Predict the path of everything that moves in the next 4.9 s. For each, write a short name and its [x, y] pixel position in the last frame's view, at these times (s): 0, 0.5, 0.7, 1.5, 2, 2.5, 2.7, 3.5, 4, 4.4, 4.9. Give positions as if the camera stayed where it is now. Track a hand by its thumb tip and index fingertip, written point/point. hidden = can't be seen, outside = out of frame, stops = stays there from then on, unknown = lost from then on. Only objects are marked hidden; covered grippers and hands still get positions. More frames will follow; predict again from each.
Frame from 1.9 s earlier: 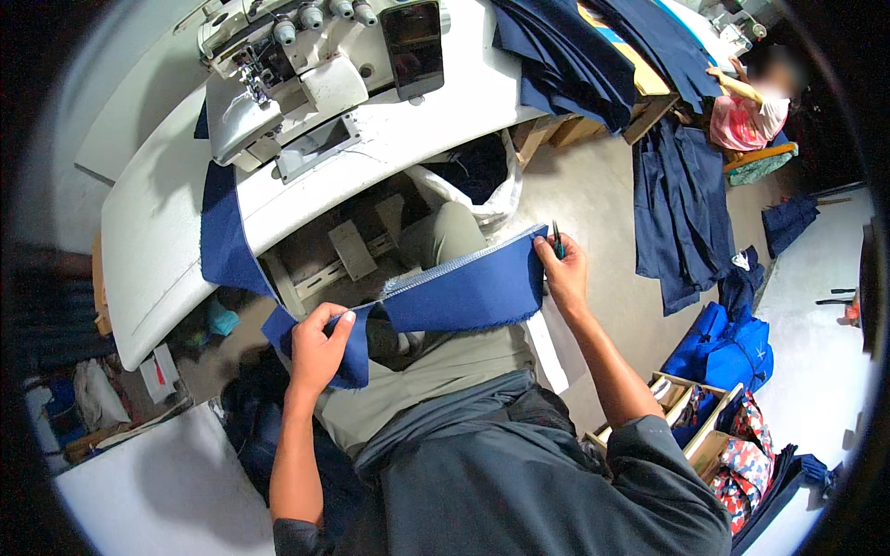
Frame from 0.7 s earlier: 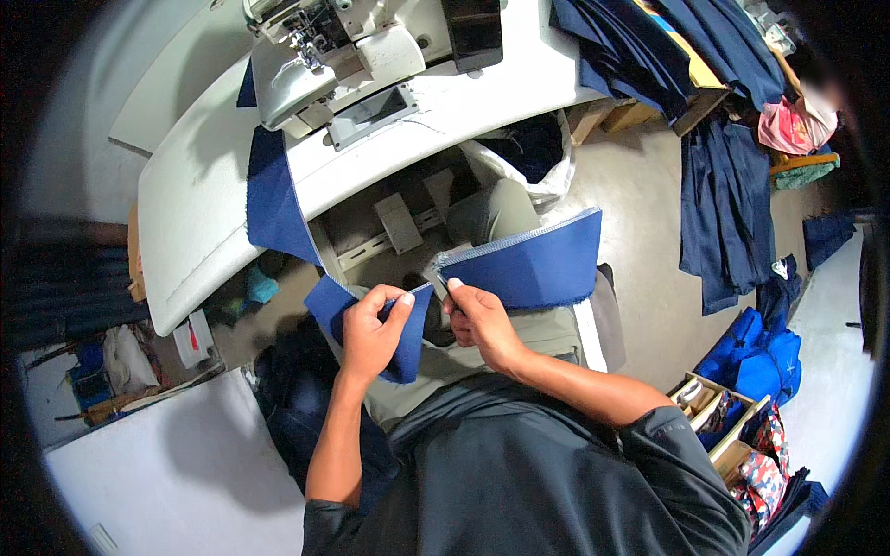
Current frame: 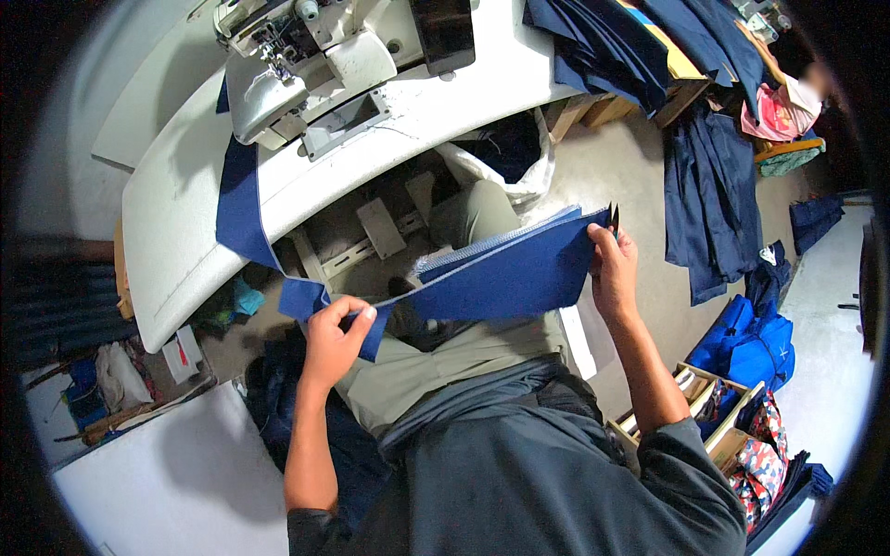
thread snips: [613, 225] [616, 234] [478, 293] [439, 308] [617, 259] [591, 235] [609, 247] [422, 294] [514, 297] [604, 222] [602, 241]
blue fabric piece: [323, 313] [345, 310] [351, 310] [372, 320] [504, 321] [510, 273] [507, 268] [507, 268] [507, 268] hidden hidden
blue fabric piece: [242, 211] [242, 211] [242, 211] [242, 211] [287, 310] [322, 315] [324, 320] [334, 328] [423, 337] [513, 273] [505, 270]
blue fabric piece: hidden hidden hidden hidden [236, 202] [236, 202] [236, 202] [236, 202] [272, 248] [327, 335] [332, 333]
left hand: [373, 313]/[368, 316] [381, 298]/[376, 299] [383, 302]/[379, 303] [394, 310]/[395, 314] [367, 333]/[368, 340] [380, 290]/[374, 292] [382, 295]/[376, 295] [390, 306]/[386, 309] [385, 315]/[387, 322] [373, 298]/[369, 302] [383, 302]/[379, 302]
right hand: [592, 228]/[595, 239] [590, 228]/[587, 234] [486, 278]/[474, 310] [420, 311]/[426, 327] [582, 274]/[581, 273] [573, 227]/[578, 232] [582, 240]/[584, 242] [424, 288]/[429, 315] [485, 293]/[490, 301] [584, 221]/[585, 232] [584, 240]/[574, 252]

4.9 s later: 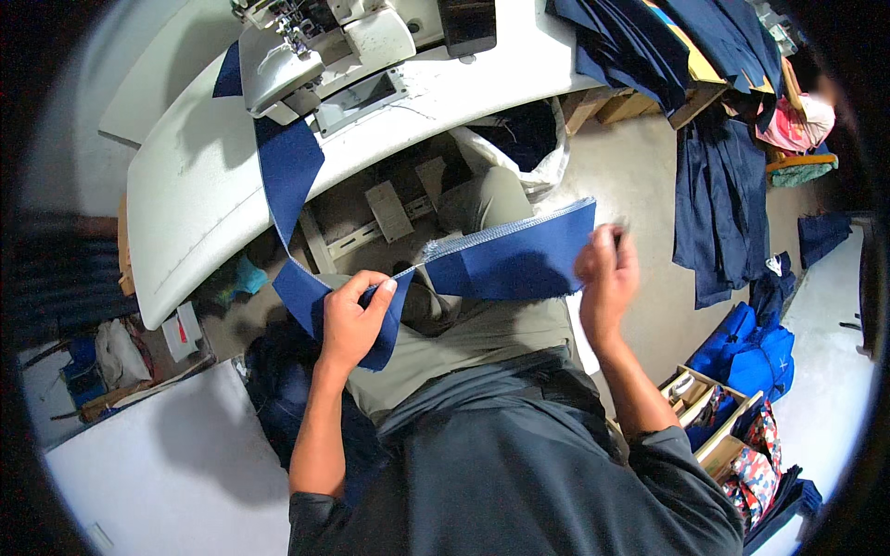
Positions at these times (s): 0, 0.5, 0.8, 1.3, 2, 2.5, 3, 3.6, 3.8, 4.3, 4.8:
thread snips: [617, 235] [430, 282] [433, 271] [512, 288] [626, 230] [432, 288] [428, 280] [583, 251] [631, 217] [637, 231] [429, 282]
blue fabric piece: [338, 313] [345, 315] [343, 316] [423, 325] [529, 256] [529, 256] [529, 256] [529, 256] hidden hidden hidden
blue fabric piece: [288, 170] [288, 170] [288, 170] [288, 170] [351, 253] [356, 263] [355, 265] [480, 310] [533, 263] [523, 259] [523, 259]
blue fabric piece: hidden hidden hidden hidden [264, 162] [264, 162] [264, 162] [286, 266] [329, 321] [336, 314] [338, 320]
left hand: [391, 284]/[386, 285] [397, 289]/[393, 290] [397, 290]/[393, 293] [390, 303]/[395, 293] [375, 284]/[372, 277] [384, 293]/[379, 293] [385, 297]/[379, 295] [365, 311]/[365, 318] [370, 298]/[366, 297] [380, 288]/[375, 287] [383, 291]/[379, 294]
right hand: [599, 232]/[588, 244] [434, 271]/[437, 305] [438, 268]/[437, 300] [484, 289]/[490, 295] [603, 216]/[608, 217] [441, 281]/[441, 317] [434, 273]/[435, 304] [546, 264]/[548, 273] [608, 218]/[608, 230] [616, 220]/[607, 228] [437, 273]/[437, 307]

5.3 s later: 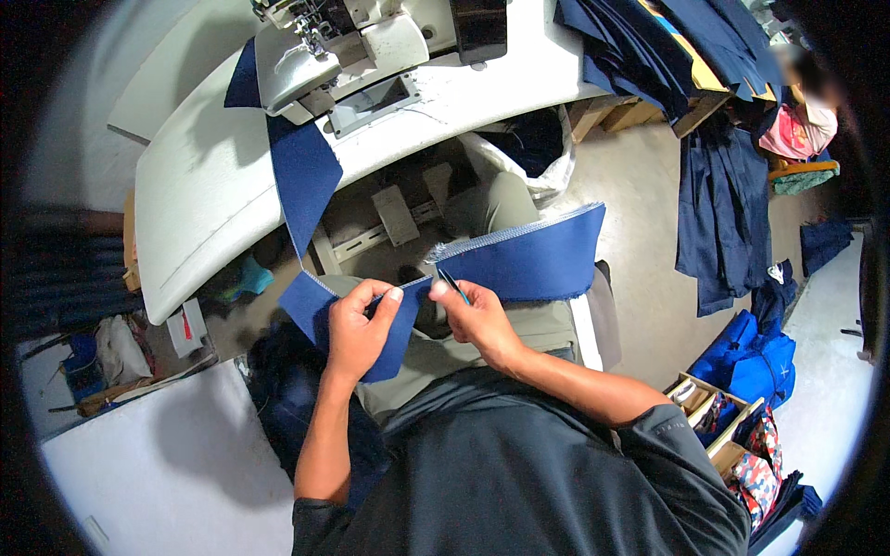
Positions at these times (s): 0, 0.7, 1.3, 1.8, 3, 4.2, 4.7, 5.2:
thread snips: [452, 285] [628, 228] [604, 244] [435, 283] [611, 222] [441, 280] [578, 256] [620, 231]
blue fabric piece: [355, 322] [533, 267] [526, 261] [526, 261] hidden hidden hidden hidden
blue fabric piece: [303, 175] [383, 277] [387, 270] [388, 278] [528, 261] [530, 251] [530, 251] hidden
blue fabric piece: hidden [303, 181] [303, 181] [303, 181] [345, 293] [352, 313] [480, 307] [529, 260]
blue fabric piece: hidden hidden hidden hidden [259, 171] [259, 171] [298, 250] [344, 306]
left hand: [397, 293]/[395, 296] [379, 295]/[376, 291] [393, 287]/[389, 283] [399, 292]/[396, 295] [388, 280]/[383, 280] [400, 296]/[396, 295] [387, 308]/[387, 313] [391, 283]/[386, 282]
right hand: [436, 289]/[441, 309] [605, 226]/[604, 235] [588, 239]/[578, 254] [438, 276]/[441, 309] [593, 224]/[593, 230] [444, 276]/[444, 307] [549, 261]/[550, 270] [604, 220]/[604, 225]

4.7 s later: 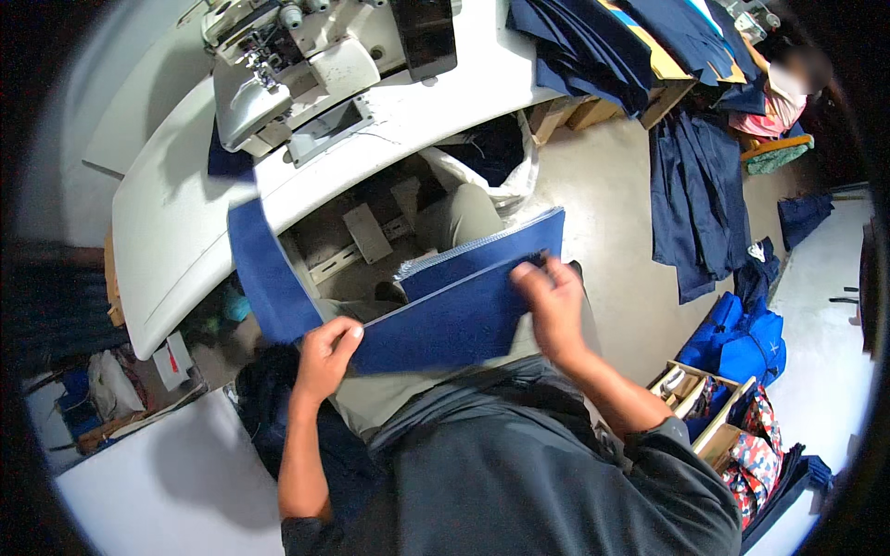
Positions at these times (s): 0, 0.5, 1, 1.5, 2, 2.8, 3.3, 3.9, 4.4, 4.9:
thread snips: [542, 264] [588, 233] [413, 302] [403, 299] [468, 316] [606, 239] [414, 306] [424, 323] [599, 235] [594, 239]
blue fabric piece: [448, 322] [494, 271] [494, 271] [494, 271] [494, 271] hidden hidden hidden hidden hidden
blue fabric piece: [270, 278] [317, 330] [322, 334] [322, 340] [399, 343] [488, 272] [488, 272] [488, 272] [488, 272] hidden
blue fabric piece: hidden [230, 218] [230, 218] [230, 218] [256, 233] [322, 333] [324, 340] [335, 344] [497, 293] [494, 275]
blue fabric piece: hidden hidden hidden hidden hidden [236, 219] [236, 219] [236, 219] [301, 343] [319, 329]
left hand: [360, 327]/[361, 332] [362, 303]/[357, 302] [367, 310]/[362, 311] [371, 314]/[368, 315] [376, 316]/[381, 322] [362, 307]/[357, 307] [364, 312]/[361, 315] [372, 314]/[373, 318] [355, 329]/[351, 331] [362, 300]/[356, 301]
right hand: [514, 271]/[515, 280] [570, 224]/[572, 228] [423, 296]/[425, 328] [407, 289]/[411, 319] [444, 311]/[452, 318] [584, 228]/[581, 231] [420, 297]/[421, 329] [401, 323]/[412, 340] [572, 239]/[572, 248] [568, 228]/[576, 229]

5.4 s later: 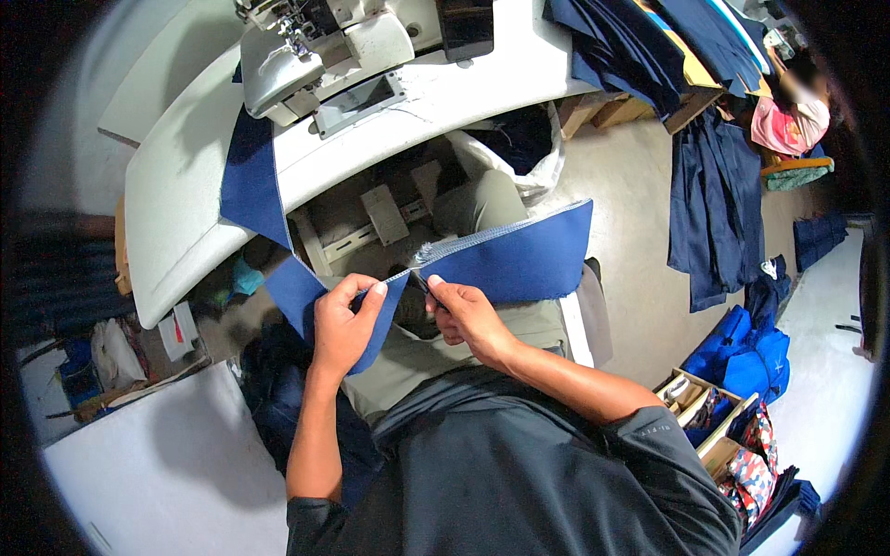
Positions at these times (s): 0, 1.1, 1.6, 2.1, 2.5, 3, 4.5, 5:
thread snips: [426, 288] [613, 232] [600, 228] [475, 289] [427, 282] [445, 301] [438, 293] [417, 283]
blue fabric piece: [331, 313] [509, 290] [511, 264] [520, 259] [520, 259] [520, 259] hidden hidden
blue fabric piece: [252, 185] [298, 278] [337, 299] [339, 307] [345, 309] [359, 312] [521, 262] [521, 262]
blue fabric piece: hidden [264, 172] [264, 172] [264, 172] [264, 172] [264, 172] [337, 310] [333, 313]
left hand: [381, 288]/[377, 291] [379, 325]/[374, 325] [380, 276]/[375, 276] [383, 286]/[381, 287] [389, 287]/[385, 287] [403, 294]/[403, 296] [383, 284]/[380, 285] [387, 287]/[383, 287]
right hand: [436, 277]/[435, 310] [584, 236]/[582, 244] [581, 221]/[585, 229] [488, 266]/[472, 303] [432, 270]/[433, 302] [419, 310]/[428, 321] [451, 285]/[447, 319] [423, 271]/[424, 304]

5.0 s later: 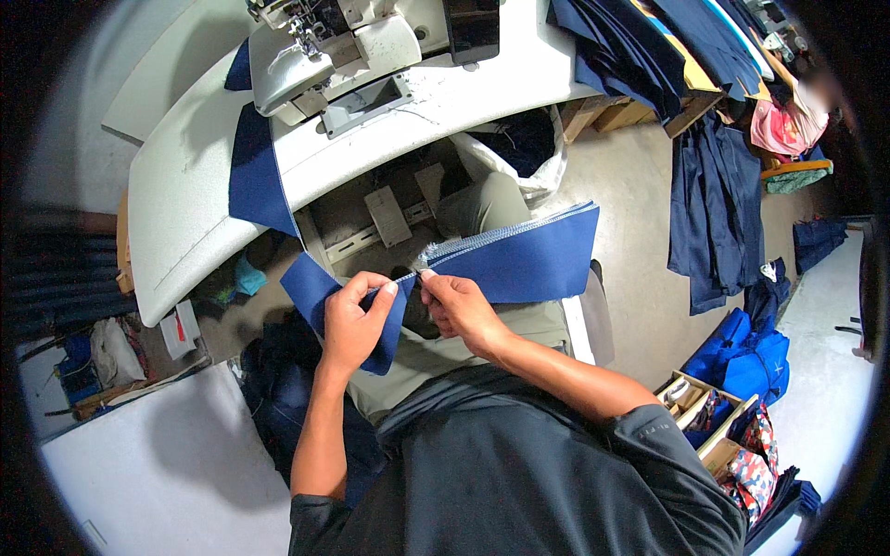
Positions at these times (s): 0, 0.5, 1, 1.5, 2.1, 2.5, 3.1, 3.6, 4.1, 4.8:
thread snips: [423, 282] [444, 308] [628, 221] [614, 230] [427, 285] [426, 282] [612, 235] [612, 227] [445, 287] [435, 282]
blue fabric piece: [342, 309] [357, 315] [543, 259] [520, 263] [522, 252] [522, 252] [522, 252] hidden hidden hidden
blue fabric piece: [256, 178] [256, 178] [339, 322] [345, 304] [345, 310] [347, 310] [510, 301] [520, 260] stops
blue fabric piece: hidden hidden [259, 187] [259, 187] [259, 187] [259, 187] [304, 269] [328, 292] [333, 295] [336, 302]
left hand: [392, 286]/[388, 286] [407, 297]/[408, 300] [373, 295]/[370, 296] [381, 281]/[375, 281] [388, 290]/[384, 293] [390, 293]/[387, 296] [382, 316]/[378, 319] [393, 279]/[388, 278] [397, 286]/[393, 287] [400, 290]/[401, 293]
right hand: [429, 271]/[429, 303] [419, 318]/[424, 324] [608, 224]/[608, 235] [593, 220]/[599, 222] [436, 278]/[435, 311] [433, 279]/[432, 308] [582, 242]/[582, 254] [593, 218]/[597, 220] [456, 279]/[451, 314] [436, 290]/[438, 313]

